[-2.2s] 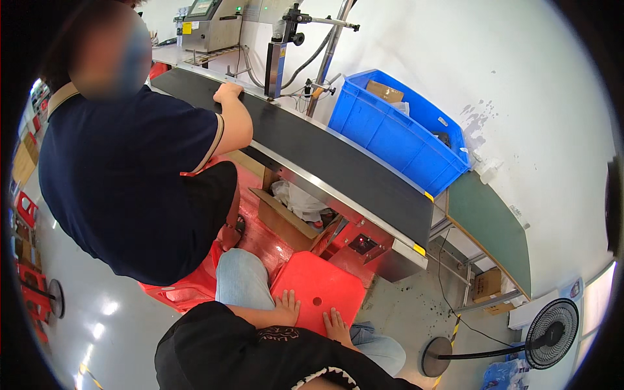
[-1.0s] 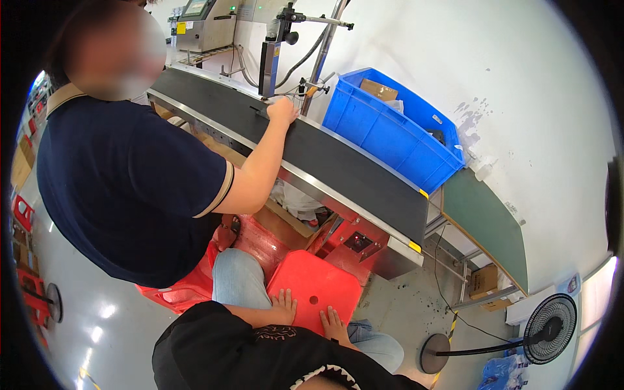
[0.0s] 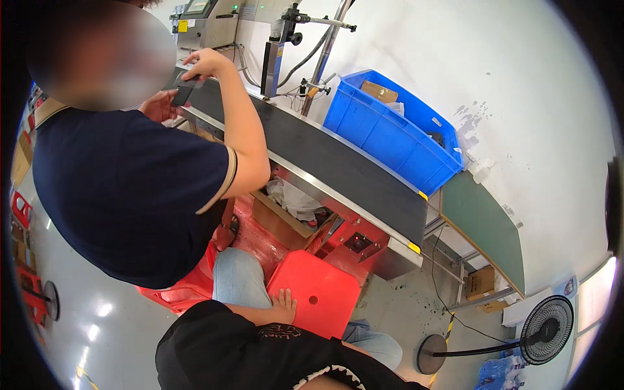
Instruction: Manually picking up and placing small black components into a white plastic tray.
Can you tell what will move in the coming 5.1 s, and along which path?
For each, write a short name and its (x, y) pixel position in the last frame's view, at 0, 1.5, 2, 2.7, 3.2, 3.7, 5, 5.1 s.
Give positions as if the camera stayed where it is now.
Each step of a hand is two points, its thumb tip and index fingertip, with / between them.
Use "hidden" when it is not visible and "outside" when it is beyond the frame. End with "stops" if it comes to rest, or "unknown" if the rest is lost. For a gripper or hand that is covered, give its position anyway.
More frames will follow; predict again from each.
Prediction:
left hand: (291, 314)/(294, 300) (292, 313)/(294, 299) (292, 313)/(293, 299) (291, 314)/(293, 300) (292, 315)/(294, 299) (287, 327)/(290, 300) unknown
right hand: (318, 337)/(321, 330) (318, 328)/(318, 311) (318, 329)/(317, 311) (318, 328)/(316, 311) (318, 329)/(316, 311) (316, 328)/(314, 312) (358, 283)/(373, 265) (358, 284)/(372, 266)

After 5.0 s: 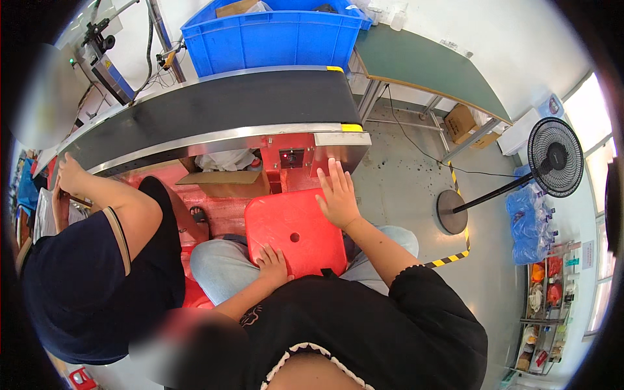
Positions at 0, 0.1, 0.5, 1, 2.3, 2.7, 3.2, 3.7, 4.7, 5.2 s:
right hand: (320, 196)/(322, 170) (321, 196)/(322, 171) (314, 248)/(308, 230) (313, 259)/(313, 243) (318, 266)/(326, 265) stops

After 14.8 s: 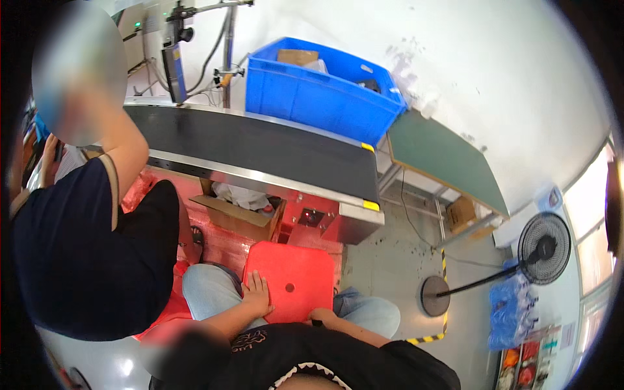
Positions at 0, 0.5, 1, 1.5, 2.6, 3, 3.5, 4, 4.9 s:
small flat black component: hidden (139, 153) (139, 153) (139, 153) (257, 148) (253, 233) (262, 267) (227, 149) (243, 128)
small flat black component: hidden hidden hidden hidden (151, 119) (151, 119) (151, 119) (151, 119) (250, 133)
right hand: (312, 324)/(308, 320) (313, 314)/(309, 312) (316, 317)/(315, 316) (271, 240)/(271, 232) (289, 152)/(297, 147) (306, 227)/(308, 222) (295, 281)/(301, 250) (271, 166)/(274, 130) (272, 135)/(279, 125)

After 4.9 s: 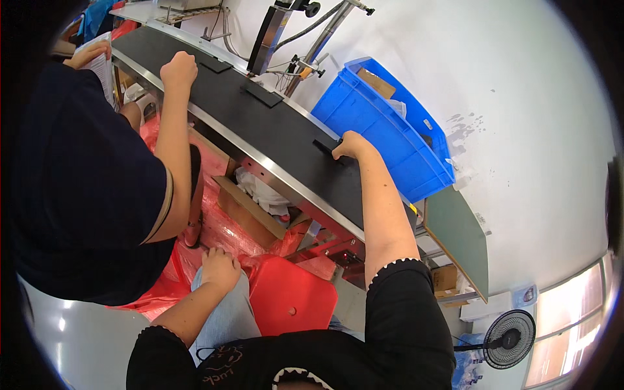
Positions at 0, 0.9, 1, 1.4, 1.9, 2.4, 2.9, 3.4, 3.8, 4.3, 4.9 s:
small flat black component: (329, 147) (333, 129) (328, 128) (331, 156) (359, 176) (380, 200) (398, 217) (364, 172) (315, 161) (340, 190) (380, 227)
small flat black component: (262, 94) (262, 94) (262, 94) (335, 156) hidden hidden hidden hidden hidden hidden hidden
small flat black component: (215, 64) (215, 64) (215, 64) (215, 64) (215, 64) (215, 64) (215, 64) (215, 64) (313, 157) hidden hidden
white plastic tray: hidden hidden hidden hidden hidden hidden hidden hidden (124, 62) (124, 62) (211, 122)
left hand: (234, 260)/(227, 258) (237, 260)/(230, 259) (236, 260)/(229, 259) (237, 259)/(229, 259) (236, 259)/(229, 259) (235, 259)/(228, 258) (234, 258)/(227, 256) (235, 259)/(226, 257) (235, 259)/(227, 259) (238, 259)/(229, 256) (210, 154)/(216, 150)
right hand: (337, 158)/(344, 149) (340, 142)/(354, 128) (336, 142)/(349, 129) (344, 163)/(353, 151) (369, 185)/(381, 167) (382, 199)/(392, 189) (400, 226)/(407, 211) (363, 179)/(374, 164) (324, 164)/(335, 150) (352, 192)/(361, 177) (383, 224)/(392, 207)

